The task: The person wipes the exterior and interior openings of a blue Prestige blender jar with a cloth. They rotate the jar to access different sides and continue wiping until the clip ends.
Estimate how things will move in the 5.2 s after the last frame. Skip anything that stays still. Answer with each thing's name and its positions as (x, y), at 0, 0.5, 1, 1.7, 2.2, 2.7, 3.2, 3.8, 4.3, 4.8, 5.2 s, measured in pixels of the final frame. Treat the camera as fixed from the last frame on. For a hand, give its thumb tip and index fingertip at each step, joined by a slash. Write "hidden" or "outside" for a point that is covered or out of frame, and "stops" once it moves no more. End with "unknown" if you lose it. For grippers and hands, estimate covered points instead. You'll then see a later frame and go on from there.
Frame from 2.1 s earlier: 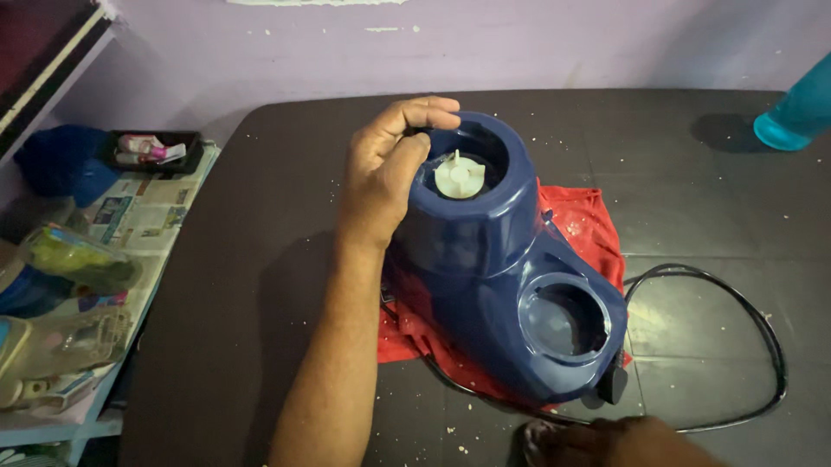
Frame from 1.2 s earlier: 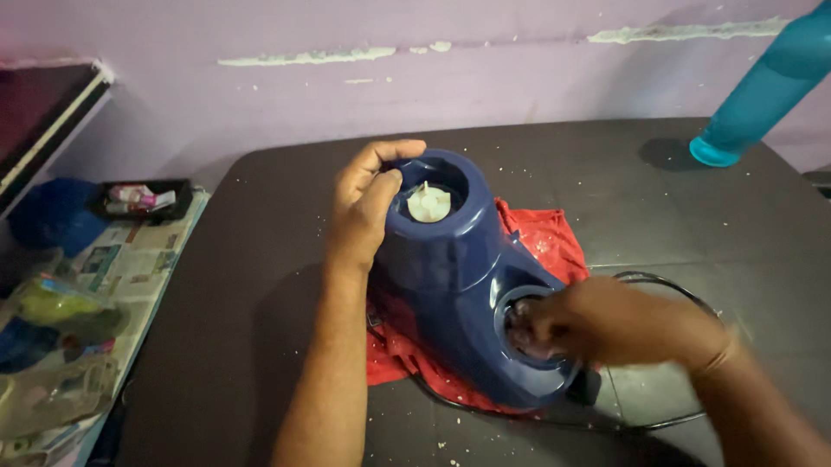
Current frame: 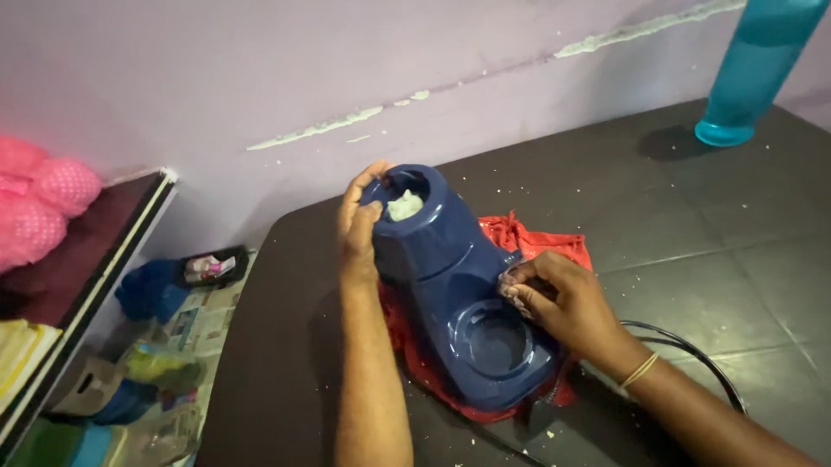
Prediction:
small brownish-purple rag: (514, 291) (464, 245) (472, 249) (477, 239) (467, 256) (524, 317) (524, 317) (524, 317) (524, 317) (498, 339) (458, 252)
right hand: (511, 285)/(515, 276) (463, 259)/(465, 253) (475, 265)/(469, 247) (484, 259)/(476, 241) (459, 282)/(461, 260) outside outside outside outside/(395, 462) (499, 338)/(498, 339) (467, 281)/(468, 248)

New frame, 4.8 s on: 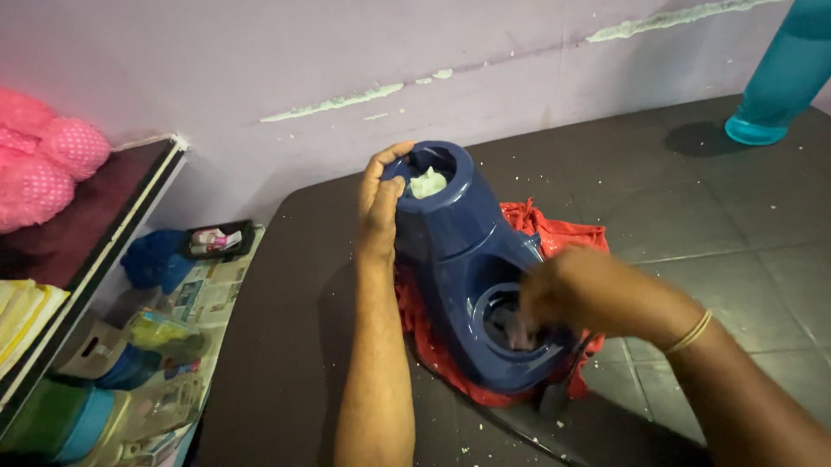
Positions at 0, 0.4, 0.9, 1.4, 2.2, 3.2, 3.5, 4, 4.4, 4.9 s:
small brownish-purple rag: (527, 322) (490, 230) (481, 246) (498, 225) (484, 231) (490, 227) (464, 251) (494, 226) (466, 249) (474, 245)
right hand: (524, 322)/(521, 323) (493, 262)/(497, 228) (469, 269)/(465, 248) (498, 248)/(491, 234) (495, 246)/(486, 232) (499, 239)/(493, 228) (471, 266)/(468, 256) (500, 242)/(496, 230) (468, 268)/(471, 259) (478, 264)/(477, 255)

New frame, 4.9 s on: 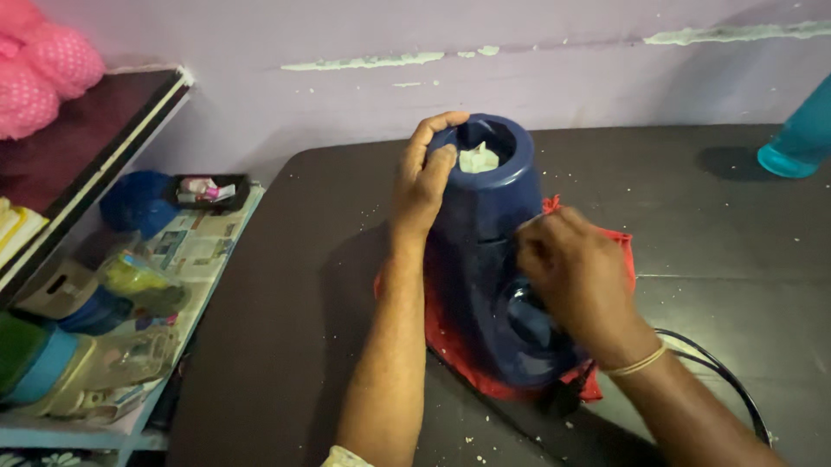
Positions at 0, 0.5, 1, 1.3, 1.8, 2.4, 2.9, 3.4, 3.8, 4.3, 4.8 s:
small brownish-purple rag: (530, 227) (577, 278) (574, 277) (540, 254) (527, 251) (444, 237) (522, 233) (552, 213) (545, 223) (523, 244) (513, 288)
right hand: (521, 248)/(523, 239) (478, 258)/(481, 250) (482, 258)/(482, 248) (501, 238)/(510, 233) (486, 224)/(486, 224) (455, 244)/(450, 242) (527, 235)/(525, 229) (551, 229)/(556, 215) (550, 235)/(539, 222) (534, 249)/(525, 253) (520, 293)/(517, 287)

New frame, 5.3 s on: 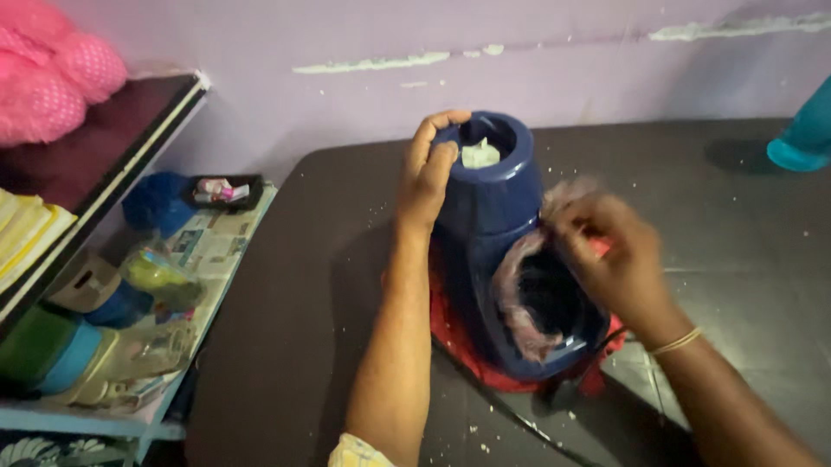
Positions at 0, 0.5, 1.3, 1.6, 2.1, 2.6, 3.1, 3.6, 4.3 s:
small brownish-purple rag: (526, 259) (527, 282) (553, 187) (547, 179) (569, 228) (496, 208) (464, 194) (472, 165) (499, 344)
left hand: (454, 147)/(467, 120) (456, 140)/(471, 112) (454, 143)/(469, 116) (447, 145)/(462, 119) (451, 140)/(470, 119) (441, 132)/(463, 112) (440, 128)/(466, 114) (442, 133)/(466, 116) (443, 139)/(468, 125)
right hand: (558, 220)/(564, 215) (474, 318)/(501, 291) (555, 183)/(557, 164) (548, 168)/(552, 170) (569, 232)/(575, 235) (496, 214)/(507, 215) (457, 199)/(470, 200) (469, 150)/(482, 142) (507, 365)/(501, 345)

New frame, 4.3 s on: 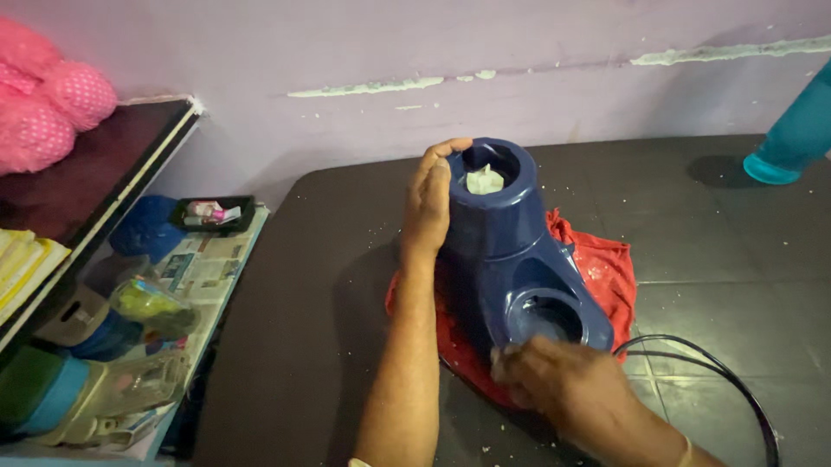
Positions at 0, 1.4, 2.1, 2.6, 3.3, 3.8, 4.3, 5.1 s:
blue blender base: (513, 262) (513, 264) (510, 265) (512, 261) (498, 263) (485, 266) (490, 266) (499, 267)
small brownish-purple rag: (504, 363) (574, 376) (538, 381) (496, 334) (519, 374) (547, 255) (524, 311) (544, 315)
red cloth: (530, 305) (530, 305) (530, 305) (530, 305) (568, 301) (553, 325) stops
left hand: (440, 162)/(464, 147) (456, 174)/(467, 148) (455, 176)/(467, 152) (454, 166)/(468, 142) (467, 167)/(496, 116) (473, 161)/(501, 125) stops
right hand: (513, 385)/(506, 364) (598, 381)/(592, 352) (558, 396)/(566, 386) (516, 350)/(516, 329) (539, 379)/(547, 358) (551, 262)/(558, 249) (523, 335)/(525, 320) (538, 336)/(540, 323)

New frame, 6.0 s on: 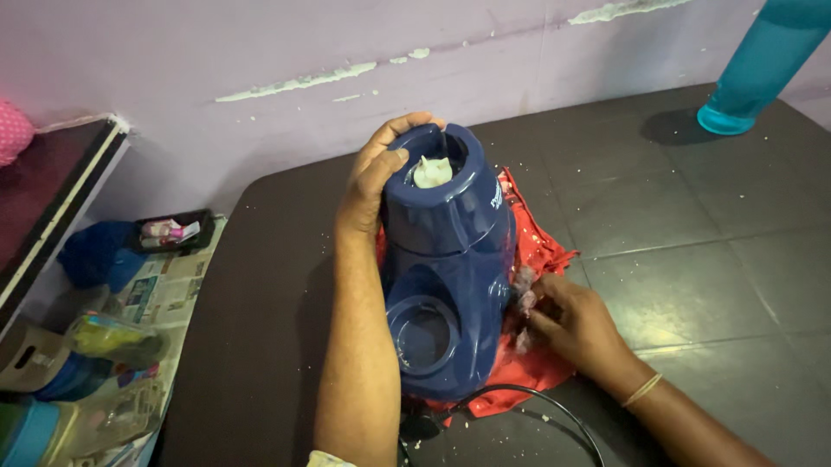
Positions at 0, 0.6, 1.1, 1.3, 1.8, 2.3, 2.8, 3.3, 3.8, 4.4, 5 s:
blue blender base: (445, 262) (441, 267) (439, 278) (432, 281) (430, 272) (440, 260) (433, 267) (434, 259) (428, 260) (436, 259) (433, 233)
small brownish-purple rag: (525, 301) (497, 272) (456, 200) (492, 180) (493, 170) (473, 223) (438, 224) (475, 198) (452, 263) (486, 247) (510, 188)
red cloth: (522, 305) (522, 305) (522, 305) (522, 305) (522, 305) (522, 305) (522, 305) (522, 305) (522, 305) (522, 305) (482, 328)
left hand: (403, 155)/(425, 119) (404, 157)/(426, 124) (395, 147)/(423, 129) (389, 139)/(419, 121) (419, 206)/(362, 163) (461, 283)/(364, 210) (463, 285)/(366, 208) (464, 290)/(365, 208) (403, 286)/(364, 220) (423, 325)/(376, 218) (375, 264)/(390, 210)
right hand: (529, 317)/(535, 302) (516, 280)/(519, 272) (472, 176)/(485, 177) (491, 157)/(501, 159) (491, 165)/(500, 166) (493, 229)/(493, 218) (461, 219)/(464, 210) (492, 183)/(487, 178) (471, 252)/(460, 237) (499, 235)/(493, 228) (512, 195)/(520, 183)

